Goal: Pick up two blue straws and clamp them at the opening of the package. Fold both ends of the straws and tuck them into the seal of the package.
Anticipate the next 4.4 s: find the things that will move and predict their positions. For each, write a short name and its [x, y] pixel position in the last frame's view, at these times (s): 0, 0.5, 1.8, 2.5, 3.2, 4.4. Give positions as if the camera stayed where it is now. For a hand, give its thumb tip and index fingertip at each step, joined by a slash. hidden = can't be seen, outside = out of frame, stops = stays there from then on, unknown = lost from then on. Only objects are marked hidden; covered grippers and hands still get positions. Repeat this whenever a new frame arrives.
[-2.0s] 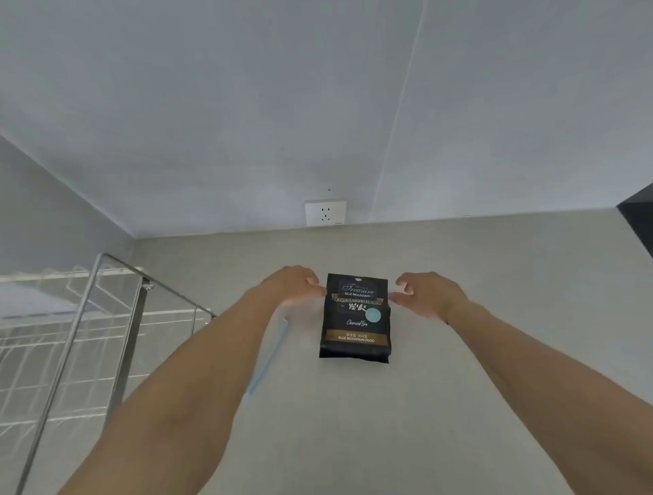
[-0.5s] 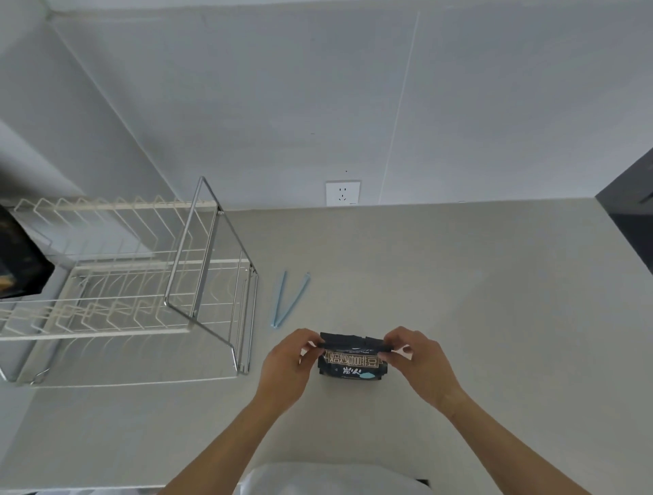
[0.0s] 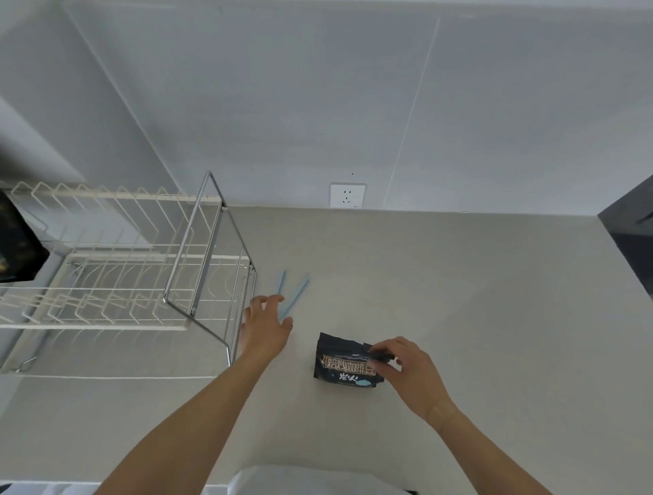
small black coffee package: [348, 362] [349, 359] [348, 364] [350, 364] [355, 365] [364, 368]
light blue straw-like sealing clip: [289, 293] [290, 299] [354, 354] [356, 349] [363, 350] [382, 349]
left hand: [287, 318]/[282, 301] [278, 324]/[278, 320] [318, 353]/[321, 339] [331, 352]/[339, 325] [338, 349]/[343, 336] [384, 350]/[380, 343]
right hand: [372, 362]/[369, 354] [381, 363]/[376, 352] [382, 365]/[377, 351] [389, 368]/[383, 336] [387, 364]/[389, 348] [390, 354]/[393, 348]

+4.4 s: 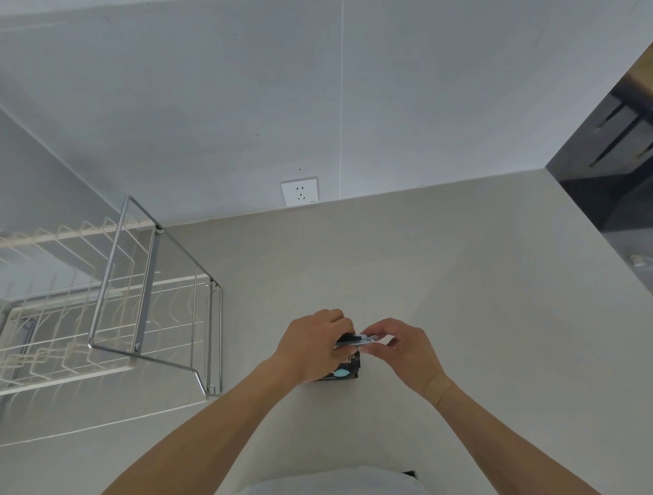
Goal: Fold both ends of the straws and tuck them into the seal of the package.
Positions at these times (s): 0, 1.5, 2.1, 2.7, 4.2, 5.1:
small black coffee package: [339, 363] [338, 361] [335, 364] [337, 365] [308, 366] [310, 368]
light blue straw-like sealing clip: [354, 341] [354, 339] [342, 345] [338, 349] [298, 347] [307, 353]
left hand: [355, 341]/[351, 335] [344, 338]/[347, 336] [331, 337]/[336, 339] [338, 338]/[341, 340] [293, 346]/[293, 338] [296, 352]/[297, 344]
right hand: [362, 345]/[364, 338] [358, 349]/[360, 338] [360, 337]/[351, 340] [341, 349]/[345, 341] [298, 338]/[296, 337] [305, 340]/[304, 341]

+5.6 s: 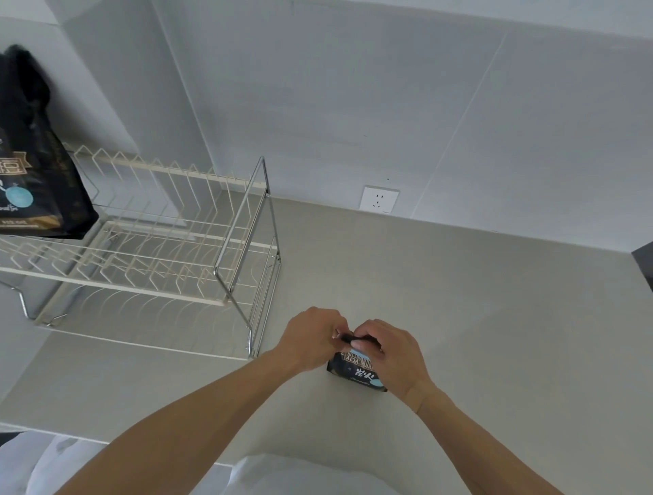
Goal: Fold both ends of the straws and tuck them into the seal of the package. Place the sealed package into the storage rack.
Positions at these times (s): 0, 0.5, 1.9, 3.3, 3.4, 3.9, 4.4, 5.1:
small black coffee package: [356, 366] [358, 378] [364, 379] [283, 250] [236, 221] [87, 182] [80, 199] [98, 212]
light blue straw-like sealing clip: [357, 353] [355, 363] [367, 368] [288, 218] [239, 188] [86, 155] [79, 182] [101, 194]
left hand: [350, 342]/[345, 339] [347, 350]/[341, 344] [339, 356]/[341, 353] [220, 180]/[231, 179] [175, 152]/[184, 149] [26, 125]/[13, 125] [34, 161]/[40, 160] [70, 180]/[74, 171]
right hand: [357, 341]/[358, 346] [347, 350]/[347, 350] [394, 374]/[394, 370] [345, 203]/[340, 201] [302, 177]/[296, 172] [136, 145]/[134, 143] [116, 171]/[122, 174] [119, 189]/[138, 184]

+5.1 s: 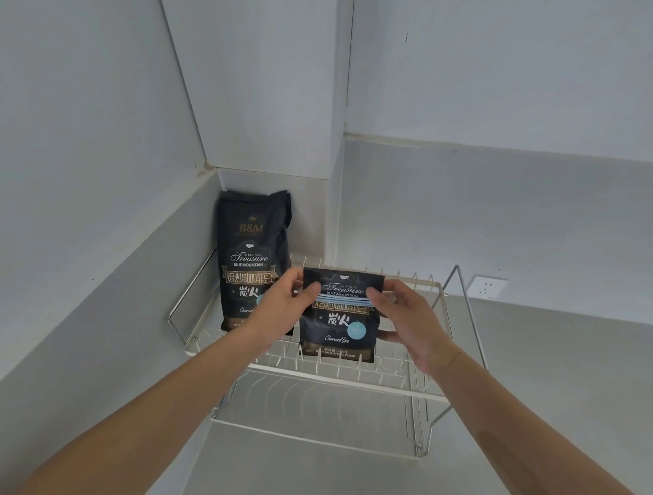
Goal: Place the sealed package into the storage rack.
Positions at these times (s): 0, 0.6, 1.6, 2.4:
small black coffee package: [340, 315] [343, 311] [347, 302] [345, 299]
light blue straw-like sealing clip: [343, 300] [349, 292] [353, 283] [351, 279]
left hand: [320, 289]/[319, 281] [330, 312]/[315, 276] [335, 319]/[322, 268] [336, 322]/[317, 265]
right hand: [365, 297]/[368, 291] [355, 311]/[373, 289] [355, 326]/[375, 278] [354, 323]/[380, 275]

